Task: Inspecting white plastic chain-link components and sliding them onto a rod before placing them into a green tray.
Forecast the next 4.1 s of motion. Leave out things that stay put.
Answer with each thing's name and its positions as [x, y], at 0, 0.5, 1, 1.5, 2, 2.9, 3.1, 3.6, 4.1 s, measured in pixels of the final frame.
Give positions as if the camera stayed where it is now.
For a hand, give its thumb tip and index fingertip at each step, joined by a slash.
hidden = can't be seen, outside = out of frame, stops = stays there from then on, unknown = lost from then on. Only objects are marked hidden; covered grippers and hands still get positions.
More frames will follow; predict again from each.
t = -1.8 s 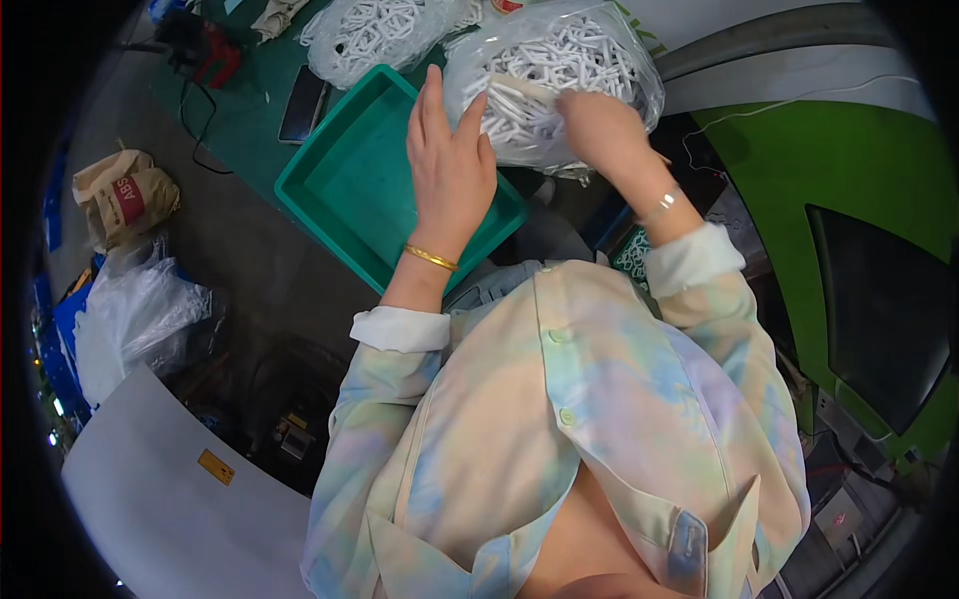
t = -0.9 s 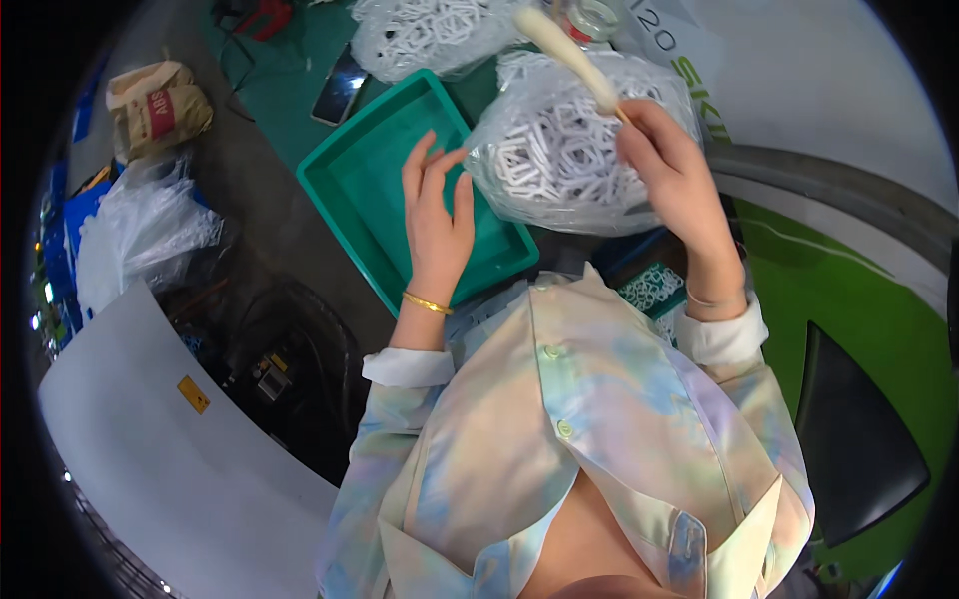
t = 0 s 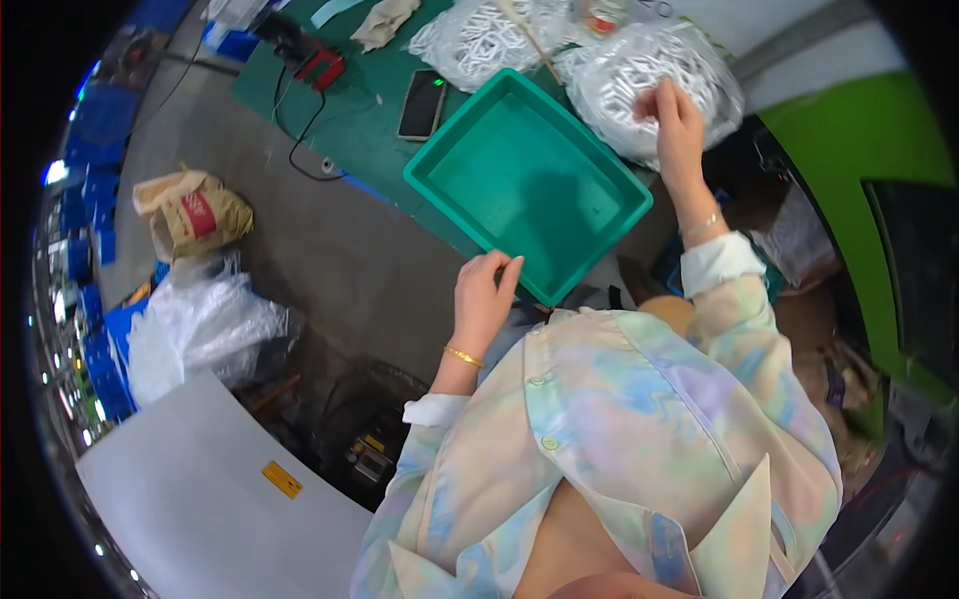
left hand: [514, 265]/[507, 272] [572, 330]/[574, 324] [628, 368]/[625, 361] [666, 392]/[662, 386] [640, 404]/[639, 401] [746, 345]/[746, 342] [749, 292]/[748, 281] [772, 234]/[772, 224] [709, 276]/[702, 264]
right hand: [662, 83]/[639, 99] [604, 391]/[607, 390] [644, 407]/[638, 406] [678, 446]/[679, 442] [781, 385]/[777, 386] [800, 294]/[801, 282] [792, 254]/[795, 243] [775, 239]/[783, 231] [776, 237]/[773, 224]

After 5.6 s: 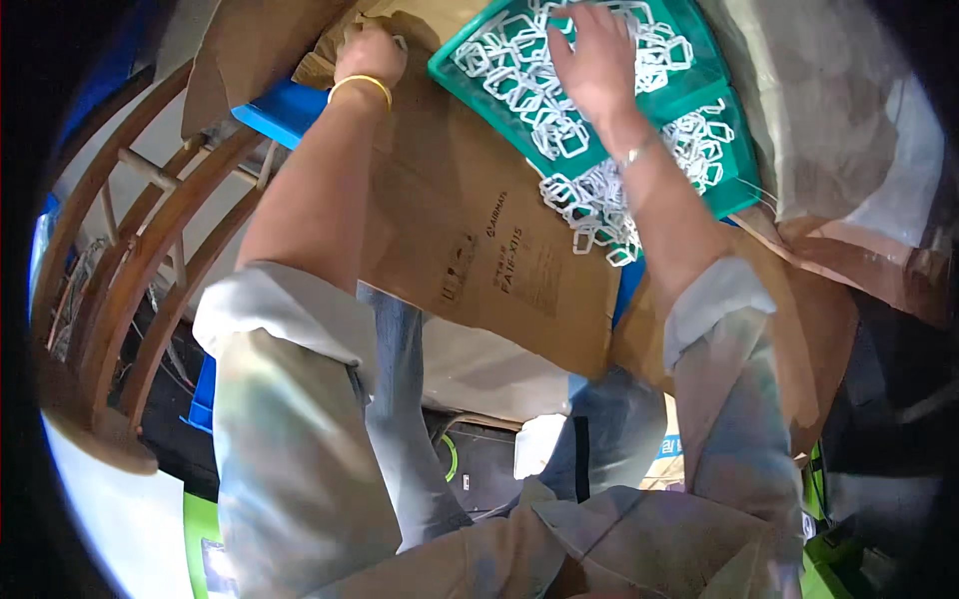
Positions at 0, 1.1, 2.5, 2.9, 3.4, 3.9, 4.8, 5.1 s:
green plastic tray: [577, 75] [573, 88] [592, 140] [592, 140] [592, 140] [537, 112] [690, 371] [710, 355]
left hand: [389, 42]/[376, 33] [484, 119]/[454, 118] [507, 160]/[498, 132] [504, 166]/[497, 148] [614, 210]/[597, 192] [499, 104]/[496, 109] [584, 305]/[580, 300] [621, 293]/[622, 298]
right hand: [552, 26]/[571, 13] [587, 217]/[612, 203] [531, 206]/[552, 186] [519, 201]/[537, 190] [622, 232]/[629, 225] [617, 185]/[620, 177] [743, 350]/[717, 336] [790, 304]/[759, 303]

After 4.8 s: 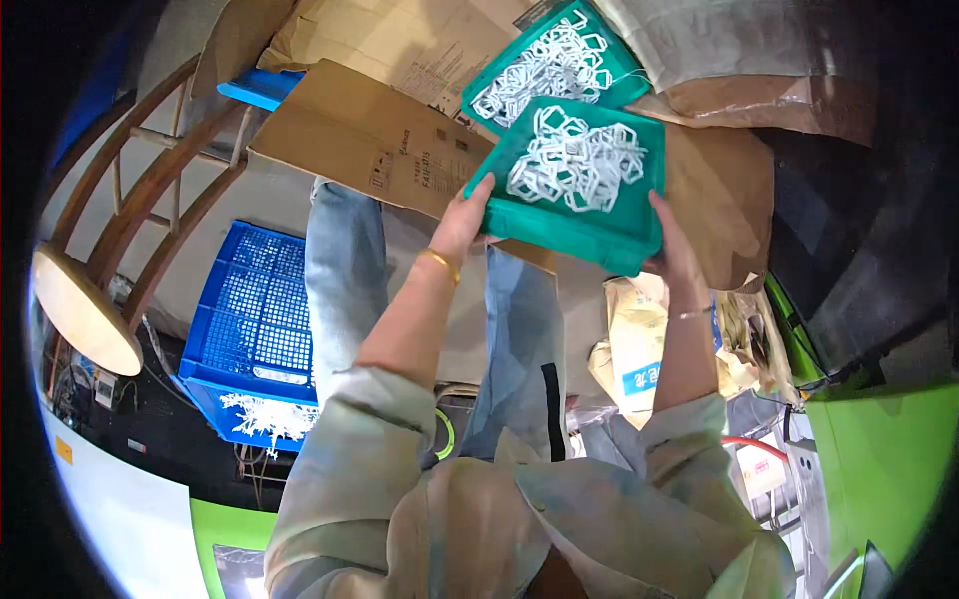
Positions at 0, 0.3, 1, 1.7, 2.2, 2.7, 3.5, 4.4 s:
green plastic tray: [574, 180] [591, 168] [627, 198] [424, 54] [422, 54] stops
green tray full of white links: [551, 69] [551, 69] [551, 69] [551, 69] [551, 69] [551, 69] [555, 111] [378, 88]
left hand: [491, 175]/[496, 184] [518, 158]/[531, 175] [527, 207]/[544, 226] [369, 33]/[376, 40] [390, 36]/[393, 38] [410, 63]/[414, 65] [513, 140]/[509, 140] [314, 165]/[315, 145]
right hand: [653, 194]/[637, 201] [684, 144]/[667, 163] [708, 174]/[691, 187] [467, 123]/[472, 117] [447, 97]/[448, 86] [587, 123]/[604, 120] [609, 130]/[611, 135] [604, 124]/[607, 117]

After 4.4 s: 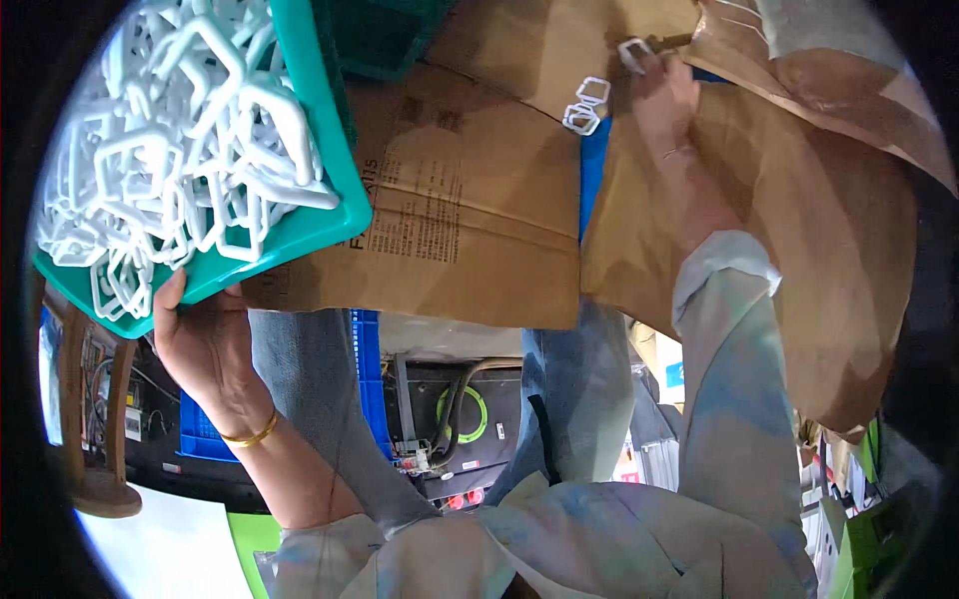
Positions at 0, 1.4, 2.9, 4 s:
green tray full of white links: [187, 142] [180, 150] [172, 144] [183, 121]
handful of white plastic links: [587, 105] [497, 100] hidden hidden
left hand: [172, 279]/[175, 235] [209, 251]/[209, 218] [205, 263]/[205, 235] [237, 243]/[238, 216]
right hand: [644, 78]/[646, 67] [468, 125]/[517, 59] outside [306, 136]/outside

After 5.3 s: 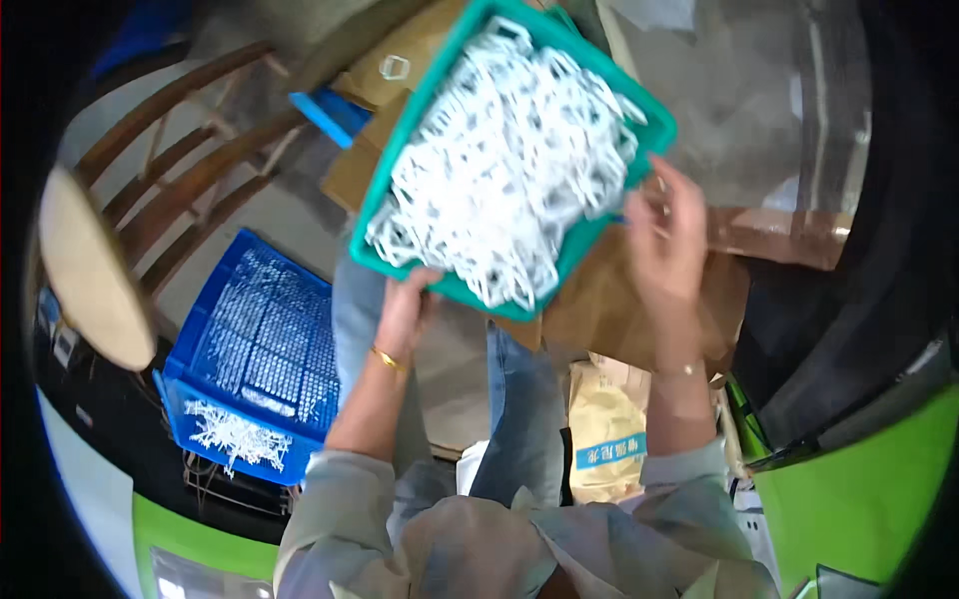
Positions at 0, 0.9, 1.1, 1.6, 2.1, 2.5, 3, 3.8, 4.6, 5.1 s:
green plastic tray: hidden hidden hidden [765, 392] [653, 380] [634, 316] [614, 286] [608, 375] stops
green plastic tray: [595, 131] [595, 131] [595, 131] [595, 131] [595, 131] [595, 131] [571, 232] [612, 267] stops
green tray full of white links: [509, 162] [397, 252] [375, 274] [430, 157] [372, 137] stops
white plastic link: [394, 67] [394, 67] [394, 67] [394, 67] [394, 67] [394, 67] [394, 67] [394, 67] [585, 299] [573, 319]
left hand: [434, 274]/[428, 252] [453, 354]/[438, 336] [442, 357]/[425, 339] [431, 288]/[401, 250] [466, 313]/[460, 255] [583, 281]/[578, 275] [567, 243]/[561, 238] [579, 302]/[580, 298] [557, 348]/[554, 344] [512, 398]/[508, 388]

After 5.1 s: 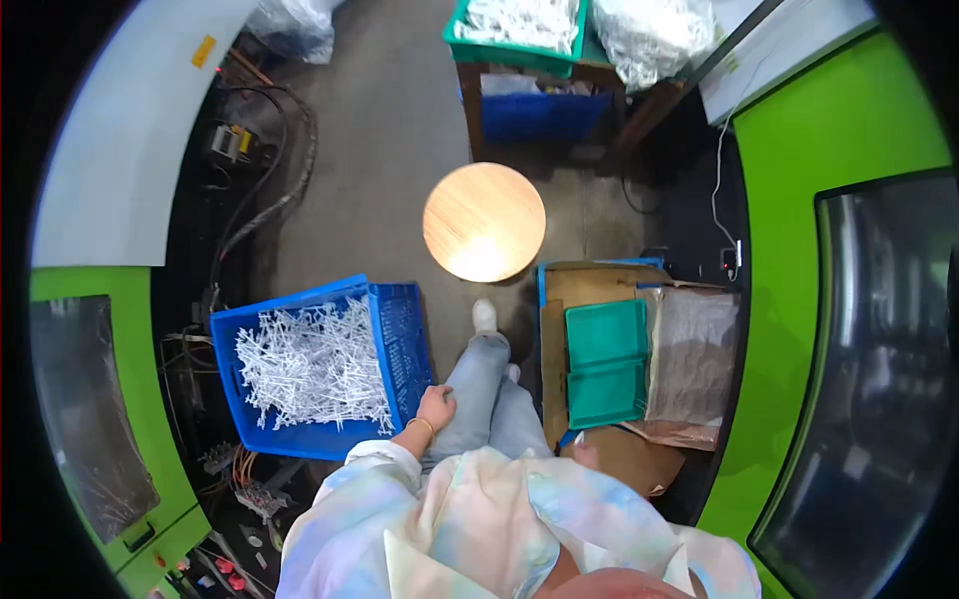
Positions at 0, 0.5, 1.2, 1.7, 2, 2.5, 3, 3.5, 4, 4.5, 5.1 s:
wooden rod with cream wrapped tip: hidden hidden outside outside outside outside outside outside [671, 15] [619, 199] [637, 188]
round wooden stool: [484, 222] [484, 222] [485, 227] [476, 213] [457, 172] [457, 127] hidden hidden hidden hidden hidden
white plastic link: [560, 300] [534, 157] hidden hidden hidden hidden hidden hidden hidden hidden hidden
left hand: [450, 399]/[452, 389] [390, 315]/[391, 318] [351, 230]/[350, 228] [362, 165]/[366, 171] [337, 117]/[343, 122] [398, 67]/[407, 72] [455, 31]/[449, 37] [434, 29]/[450, 45] [420, 133]/[413, 144] [426, 145]/[417, 149] [417, 151]/[415, 155]
right hand: [572, 451]/[577, 455] [536, 167]/[532, 171] [482, 280]/[477, 285] [417, 251]/[410, 259] [402, 169]/[392, 180] [543, 55]/[528, 61] outside outside/[604, 3] [652, 32]/[651, 39] [588, 211]/[582, 215] [582, 205]/[580, 210]

